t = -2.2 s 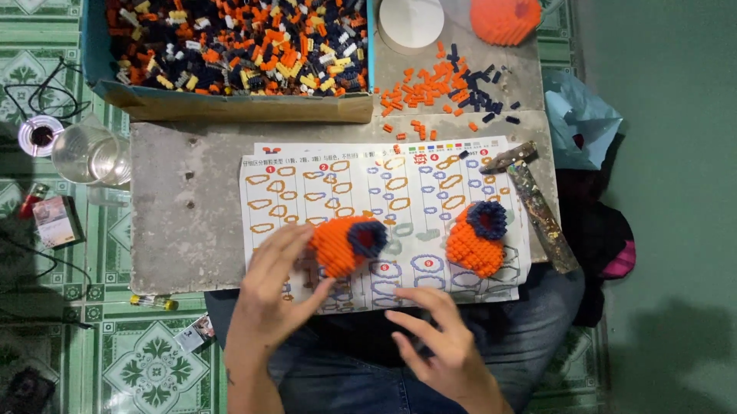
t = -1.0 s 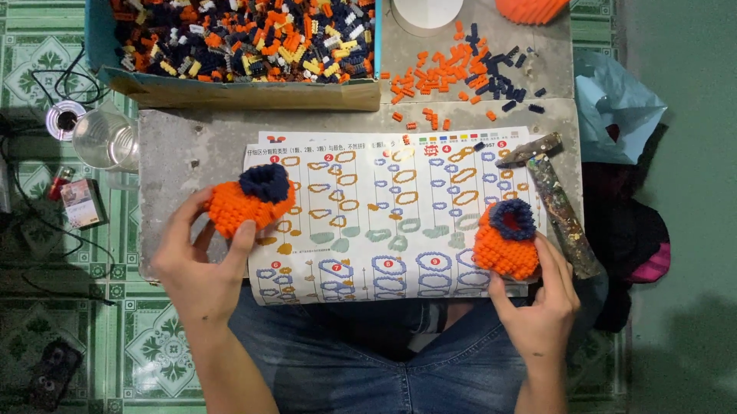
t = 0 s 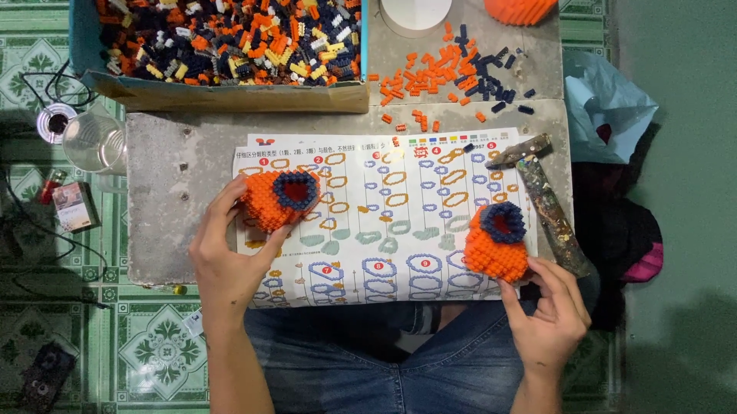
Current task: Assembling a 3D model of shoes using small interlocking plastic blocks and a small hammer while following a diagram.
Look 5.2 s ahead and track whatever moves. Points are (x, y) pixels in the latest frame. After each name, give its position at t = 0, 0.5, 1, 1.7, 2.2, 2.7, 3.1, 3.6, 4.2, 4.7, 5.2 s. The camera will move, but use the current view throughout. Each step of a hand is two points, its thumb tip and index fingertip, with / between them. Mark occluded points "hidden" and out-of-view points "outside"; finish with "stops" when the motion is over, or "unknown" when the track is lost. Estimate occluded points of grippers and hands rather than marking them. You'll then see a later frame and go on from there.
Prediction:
orange block shoe with navy collar: (280, 199) (279, 197) (281, 192) (280, 198) (266, 190) (252, 170) (228, 153) (213, 166) (197, 148) stops
orange block shoe with navy collar: (496, 243) (510, 247) (529, 254) (509, 250) (417, 252) (335, 248) (340, 244) (341, 242) (339, 245) (381, 237) (382, 231)
left hand: (284, 230)/(245, 186) (283, 229)/(245, 184) (276, 224)/(240, 180) (282, 227)/(243, 171) (279, 221)/(238, 171) (264, 206)/(220, 159) (241, 194)/(192, 148) (236, 199)/(181, 155) (343, 253)/(330, 201) (390, 240)/(383, 195) (390, 239)/(382, 195)
right hand: (503, 284)/(531, 258) (515, 289)/(544, 267) (539, 295)/(565, 270) (504, 291)/(538, 257) (417, 294)/(437, 258) (341, 292)/(350, 256) (338, 288)/(358, 260) (338, 286)/(357, 256) (369, 295)/(373, 264) (537, 117)/(529, 95) (527, 100)/(514, 75)

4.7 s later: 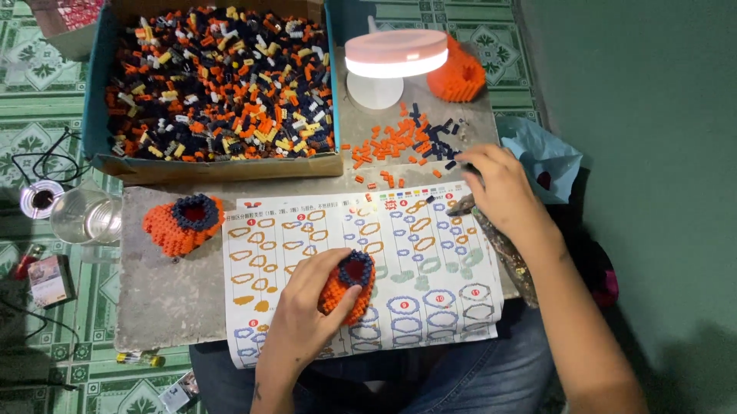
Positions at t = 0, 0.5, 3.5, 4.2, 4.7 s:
orange block shoe with navy collar: (348, 290) (349, 283) (320, 274) stops
left hand: (357, 292)/(348, 252) (358, 291)/(347, 251) outside outside outside/(428, 412)
right hand: (468, 176)/(459, 160) (460, 163)/(446, 145) (450, 207)/(444, 203) (419, 322)/(416, 311) (431, 314)/(429, 294)

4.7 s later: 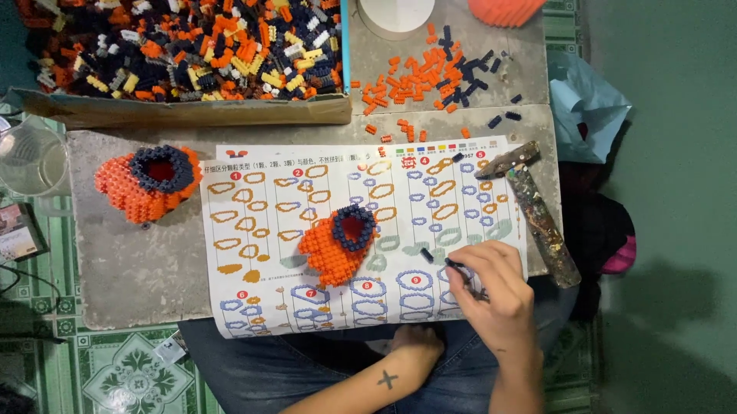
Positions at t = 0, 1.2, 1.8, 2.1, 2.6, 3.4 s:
small navy block: (426, 255) (413, 260) (409, 262) (408, 257) (416, 230) (428, 184)
small navy block: (451, 263) (456, 250) (456, 250) (456, 250) (465, 248) hidden
small navy block: hidden hidden (440, 267) (440, 265) (440, 265) (424, 262)
left hand: (419, 356)/(421, 350) (394, 280)/(402, 266) (406, 272)/(406, 257) (403, 269)/(406, 255) (413, 249)/(423, 226) (413, 277)/(420, 258)
right hand: (451, 276)/(452, 256) (453, 276)/(456, 262) (442, 278)/(450, 250) (478, 265)/(484, 244) (466, 257)/(466, 242) (448, 276)/(448, 260)

